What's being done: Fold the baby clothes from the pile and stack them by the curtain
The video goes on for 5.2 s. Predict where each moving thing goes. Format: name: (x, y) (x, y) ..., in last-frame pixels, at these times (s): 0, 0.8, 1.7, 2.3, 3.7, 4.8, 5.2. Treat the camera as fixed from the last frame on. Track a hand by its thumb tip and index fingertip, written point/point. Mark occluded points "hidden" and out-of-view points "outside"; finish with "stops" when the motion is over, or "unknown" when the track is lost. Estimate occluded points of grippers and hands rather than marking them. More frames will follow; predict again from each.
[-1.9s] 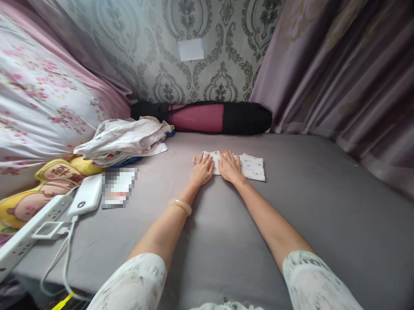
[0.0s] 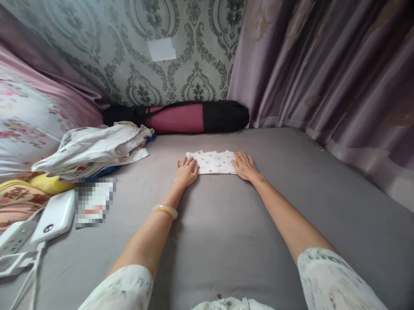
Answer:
white patterned baby garment: (216, 163) (217, 163) (216, 160) (219, 177) (216, 187) stops
left hand: (197, 166)/(199, 162) (196, 156)/(195, 156) (194, 151)/(194, 148) (186, 177)/(192, 176) (215, 188)/(212, 175) (207, 195)/(197, 174) (206, 186)/(198, 171)
right hand: (233, 160)/(234, 153) (236, 156)/(234, 155) (239, 152)/(237, 150) (252, 178)/(243, 177) (218, 185)/(215, 173) (230, 183)/(232, 173) (230, 181)/(232, 170)

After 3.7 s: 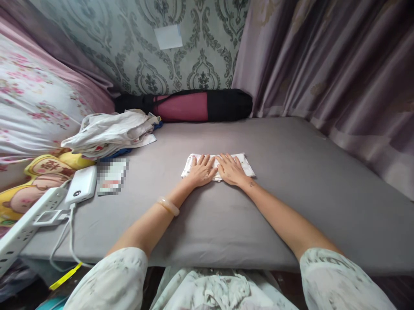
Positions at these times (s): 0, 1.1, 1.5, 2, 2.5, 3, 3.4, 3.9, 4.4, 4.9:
left hand: (216, 169)/(214, 158) (209, 175)/(200, 157) (208, 166)/(202, 154) (207, 166)/(201, 156) (214, 169)/(210, 157) (215, 166)/(215, 157) (215, 168)/(216, 159) (193, 167)/(195, 159) (190, 167)/(187, 157) (185, 164)/(185, 158)
right hand: (219, 166)/(217, 157) (230, 165)/(233, 157) (230, 162)/(233, 154) (231, 163)/(234, 156) (222, 165)/(223, 156) (221, 163)/(219, 155) (220, 164)/(217, 157) (209, 165)/(211, 157) (197, 162)/(200, 155) (193, 163)/(197, 156)

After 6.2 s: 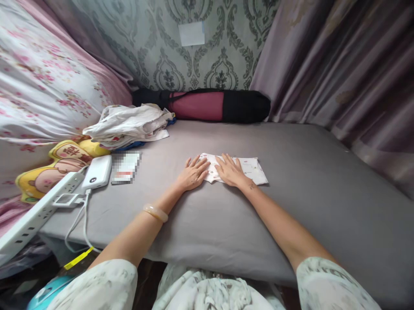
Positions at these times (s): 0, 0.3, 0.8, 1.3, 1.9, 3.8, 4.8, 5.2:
white patterned baby garment: (230, 170) (230, 170) (230, 170) (230, 170) (230, 170) (231, 170) (371, 187) (378, 191)
right hand: (218, 165)/(218, 157) (229, 168)/(230, 159) (237, 167)/(239, 159) (244, 169)/(246, 160) (235, 176)/(237, 164) (261, 172)/(259, 169) (409, 189)/(396, 184) (395, 189)/outside

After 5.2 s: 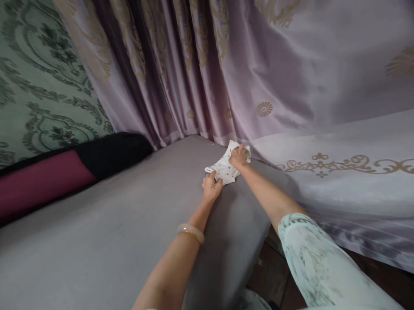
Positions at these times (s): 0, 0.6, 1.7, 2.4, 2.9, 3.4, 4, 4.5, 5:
left hand: (220, 180)/(216, 171) (224, 182)/(224, 177) (198, 184)/(200, 186) (119, 238)/(119, 231) (121, 237)/(122, 228) (121, 235)/(121, 228) outside unknown
right hand: (234, 156)/(237, 149) (232, 158)/(237, 153) (208, 169)/(212, 165) (224, 159)/(231, 156) (218, 167)/(221, 162) (198, 173)/(199, 161) (138, 216)/(141, 204) stops

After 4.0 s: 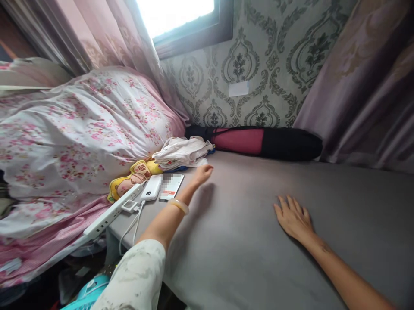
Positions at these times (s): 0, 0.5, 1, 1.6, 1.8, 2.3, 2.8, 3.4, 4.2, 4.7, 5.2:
plain white long-sleeved baby shirt: (183, 151) (183, 151) (186, 150) (211, 147) (226, 157) (261, 164) (257, 164) (269, 178) (287, 157) (283, 174) (273, 180)
left hand: (211, 170)/(214, 169) (170, 153)/(167, 149) (178, 150)/(176, 151) (222, 124)/(219, 122) (242, 128)/(240, 128) (284, 135)/(282, 132) (265, 139)/(268, 128) (250, 145)/(246, 147) (257, 118)/(253, 119) (259, 127)/(254, 131) unknown
right hand: (277, 206)/(280, 198) (277, 207)/(280, 198) (277, 207)/(280, 198) (277, 207)/(280, 198) (277, 207)/(280, 199) (265, 174)/(266, 176) (284, 175)/(290, 170) (325, 160)/(317, 158) (369, 119)/(363, 122) (362, 138)/(351, 143) (367, 146)/(358, 152)

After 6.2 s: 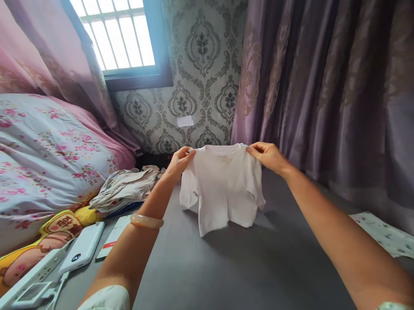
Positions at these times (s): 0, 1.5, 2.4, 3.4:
plain white long-sleeved baby shirt: (222, 187) (225, 255) (221, 234) (220, 231)
left hand: (197, 151)/(194, 156) (201, 198)/(201, 199) (200, 190)/(199, 192) (207, 190)/(205, 186)
right hand: (245, 148)/(245, 152) (236, 199)/(238, 201) (233, 190)/(233, 191) (235, 187)/(233, 186)

